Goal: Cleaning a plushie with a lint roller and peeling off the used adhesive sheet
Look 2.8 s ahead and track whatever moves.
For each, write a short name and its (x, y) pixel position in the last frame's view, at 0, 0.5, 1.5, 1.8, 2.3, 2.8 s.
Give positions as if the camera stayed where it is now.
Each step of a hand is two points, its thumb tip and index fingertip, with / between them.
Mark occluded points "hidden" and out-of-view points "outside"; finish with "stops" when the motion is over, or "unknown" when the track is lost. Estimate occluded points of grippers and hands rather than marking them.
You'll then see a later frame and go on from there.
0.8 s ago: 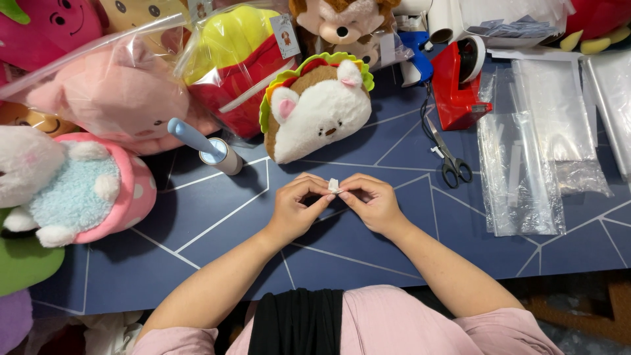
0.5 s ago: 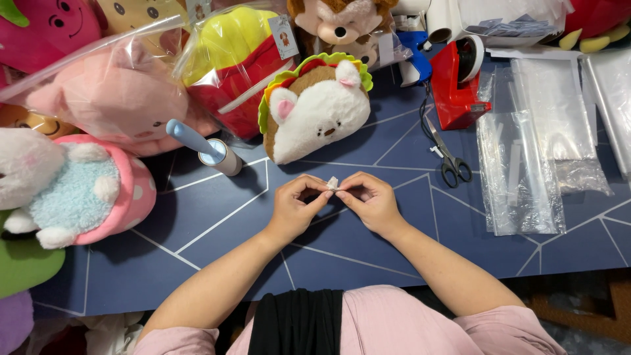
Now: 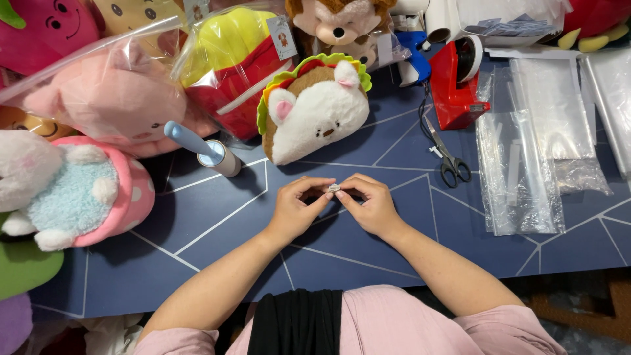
small crumpled white adhesive sheet: (333, 187) (338, 198) (424, 93) (442, 14) hidden hidden
left hand: (333, 194)/(332, 182) (336, 199)/(335, 197) (321, 184)/(326, 183) (327, 193)/(331, 195) stops
right hand: (337, 191)/(335, 191) (338, 198)/(342, 202) (434, 94)/(434, 93) (449, 7)/(449, 15) (420, 20)/(415, 22) (419, 12)/(421, 12)

